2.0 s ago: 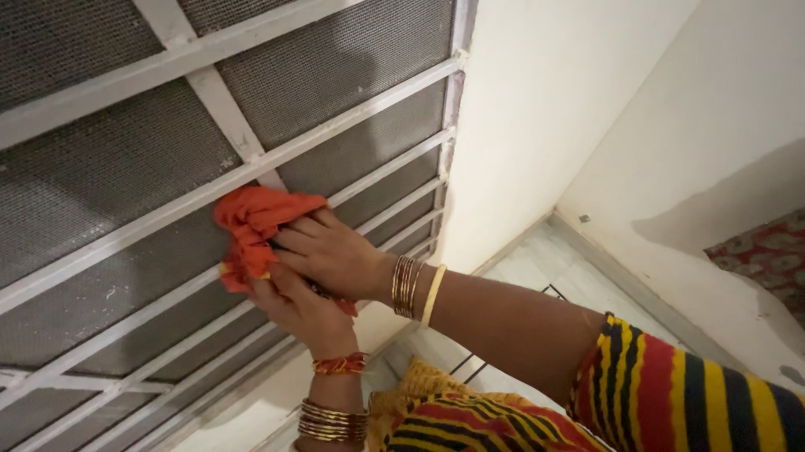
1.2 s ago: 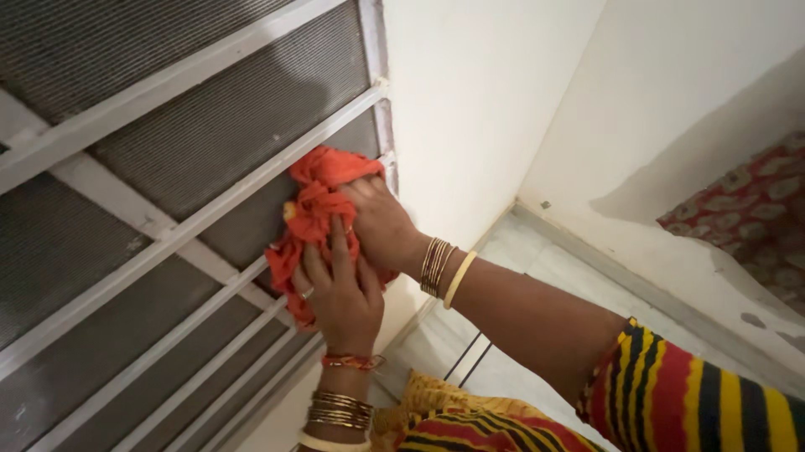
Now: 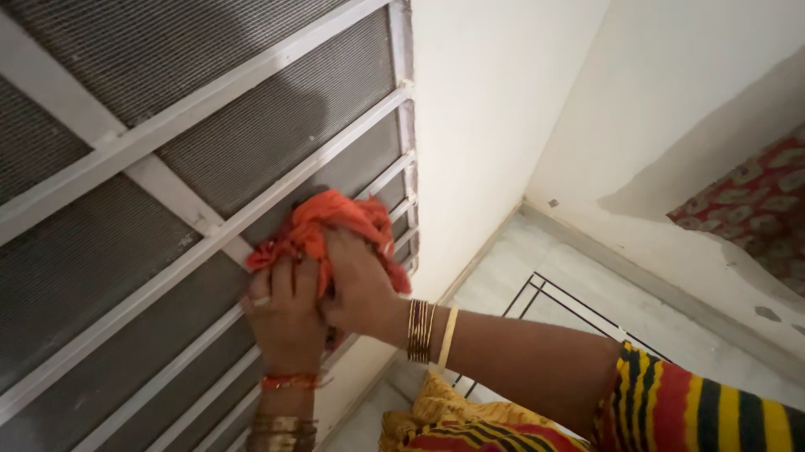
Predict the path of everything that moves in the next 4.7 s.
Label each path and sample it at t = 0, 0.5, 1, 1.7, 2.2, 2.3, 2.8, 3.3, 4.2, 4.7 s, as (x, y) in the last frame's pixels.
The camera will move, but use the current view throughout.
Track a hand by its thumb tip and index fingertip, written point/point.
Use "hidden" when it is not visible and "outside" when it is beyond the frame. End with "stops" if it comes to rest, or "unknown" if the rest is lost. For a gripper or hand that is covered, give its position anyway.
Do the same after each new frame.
orange cleaning cloth: (327, 229) (342, 215) (360, 210) (309, 239) (298, 256) (275, 276) (195, 341) (243, 308) outside outside
left hand: (318, 277)/(309, 252) (357, 258)/(344, 217) (375, 239)/(367, 200) (331, 268)/(307, 224) (313, 287)/(301, 255) (291, 306)/(279, 279) (215, 373)/(194, 354) (271, 340)/(245, 307) outside outside
right hand: (323, 287)/(322, 226) (382, 228)/(369, 188) (375, 230)/(380, 192) (334, 264)/(326, 230) (316, 294)/(302, 257) (297, 318)/(282, 283) (237, 382)/(214, 357) (275, 347)/(264, 317) outside outside

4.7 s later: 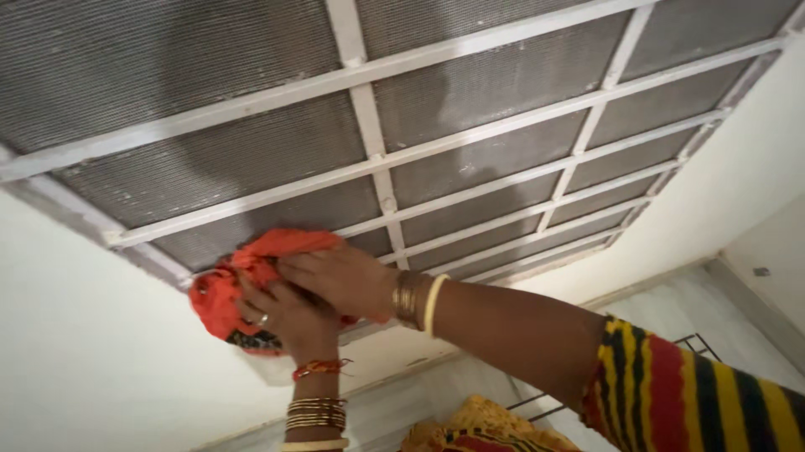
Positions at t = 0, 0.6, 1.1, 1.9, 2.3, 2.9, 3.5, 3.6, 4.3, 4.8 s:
orange cleaning cloth: (252, 276) (369, 256) (261, 313) (303, 298) (337, 294) (413, 268) (455, 258) (468, 255) (572, 221) (543, 217)
left hand: (313, 279)/(273, 265) (401, 272)/(349, 247) (284, 300)/(214, 309) (334, 308)/(289, 306) (368, 315)/(331, 295) (435, 303)/(407, 273) (492, 284)/(462, 256) (505, 282)/(480, 256) (585, 250)/(586, 223) (558, 256)/(549, 217)
right hand: (309, 290)/(281, 269) (407, 293)/(369, 258) (288, 324)/(283, 325) (333, 332)/(300, 312) (373, 330)/(346, 298) (443, 303)/(427, 274) (483, 283)/(473, 257) (498, 280)/(489, 255) (591, 220)/(602, 191) (554, 240)/(564, 213)

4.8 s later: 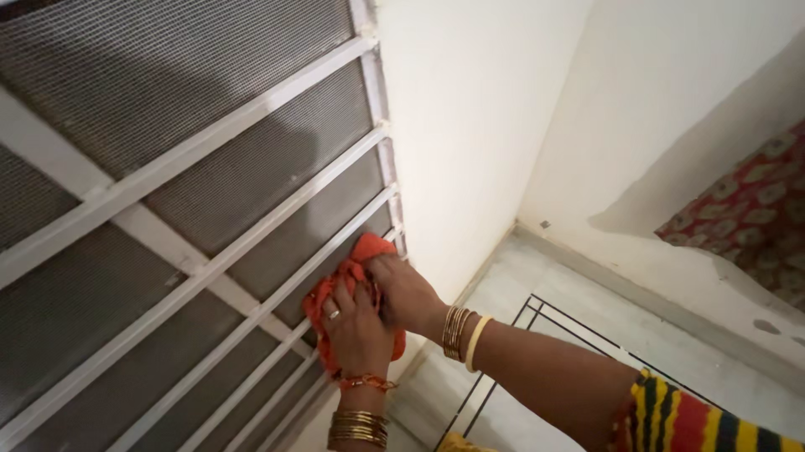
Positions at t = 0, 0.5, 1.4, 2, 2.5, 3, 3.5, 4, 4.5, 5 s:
orange cleaning cloth: (352, 282) (366, 245) (371, 251) (323, 319) (376, 270) (366, 319) (344, 316) (368, 284) (381, 316) (354, 337)
left hand: (383, 310)/(358, 279) (395, 298)/(379, 240) (396, 295)/(379, 253) (369, 338)/(347, 302) (351, 305)/(340, 277) (336, 308)/(328, 292) (343, 310)/(330, 293) (275, 309)/(280, 301) (286, 281)/(302, 271) (284, 273)/(289, 276)
right hand: (371, 299)/(366, 271) (382, 281)/(381, 238) (386, 258)/(383, 233) (355, 305)/(335, 319) (406, 223)/(396, 216) (390, 268)/(381, 265) (359, 288)/(349, 296) (427, 239)/(410, 244) (454, 285)/(438, 270) (420, 353)/(401, 340)

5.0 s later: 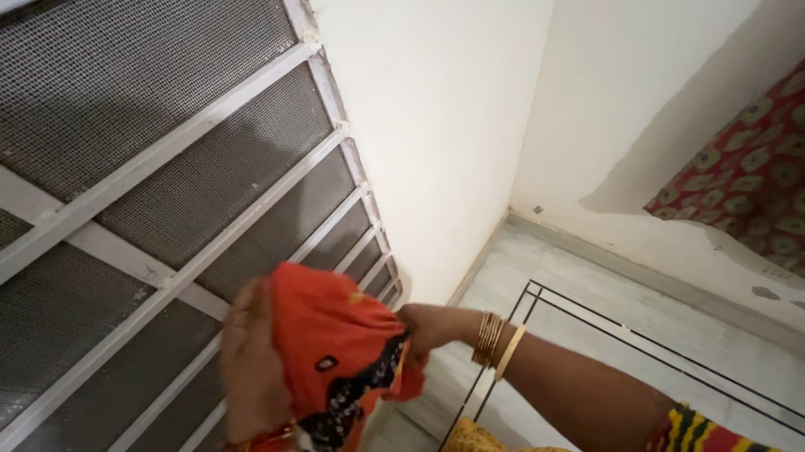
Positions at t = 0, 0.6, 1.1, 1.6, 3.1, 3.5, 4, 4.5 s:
orange cleaning cloth: (337, 349) (362, 283) (395, 330) (376, 273) (341, 304) (375, 257) (328, 337) (297, 371)
left hand: (256, 292)/(264, 294) (387, 300)/(374, 294) (377, 305)/(372, 267) (307, 360)/(318, 314) (335, 363)/(325, 321) (371, 321)/(361, 277) (325, 371)/(323, 372) (268, 403)/(260, 399)
right hand: (409, 359)/(391, 347) (386, 311)/(360, 292) (392, 284)/(371, 289) (393, 238)/(383, 234) (342, 321)/(358, 275) (370, 266)/(381, 241) (320, 334)/(323, 320) (279, 393)/(281, 366)

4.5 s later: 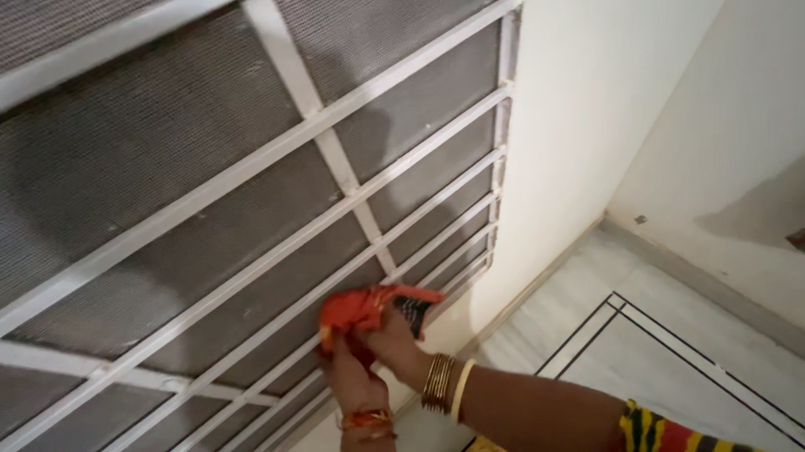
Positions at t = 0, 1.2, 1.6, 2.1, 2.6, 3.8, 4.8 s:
orange cleaning cloth: (367, 314) (337, 328) (256, 396) (202, 430) (281, 363) (412, 301) (490, 264)
left hand: (337, 335)/(327, 330) (316, 379)/(320, 347) (266, 445)/(235, 418) outside (253, 394)/(238, 390) (401, 310)/(376, 322) (500, 302)/(515, 262)
right hand: (351, 330)/(355, 305) (353, 356)/(319, 330) (287, 418)/(237, 408) outside (309, 402)/(285, 403) (436, 334)/(422, 324) (497, 289)/(503, 264)

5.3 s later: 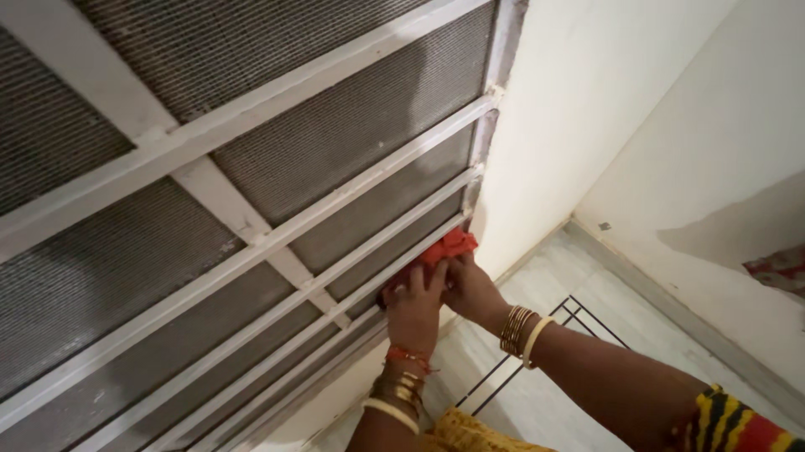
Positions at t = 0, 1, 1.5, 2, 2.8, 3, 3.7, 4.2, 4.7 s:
orange cleaning cloth: (434, 260) (299, 339) (302, 341) (270, 366) (227, 414) (208, 432) outside (296, 359) (254, 378)
left hand: (434, 295)/(442, 262) (281, 381)/(277, 344) (296, 386)/(284, 346) (262, 411)/(240, 384) (228, 429)/(173, 423) (212, 450)/(156, 447) outside/(139, 443) (302, 367)/(305, 353) (261, 382)/(267, 370)
right hand: (436, 290)/(439, 270) (318, 366)/(303, 338) (333, 352)/(317, 337) (299, 378)/(279, 371) (260, 424)/(239, 419) (248, 443)/(231, 438) outside (313, 388)/(284, 372) (290, 397)/(247, 381)

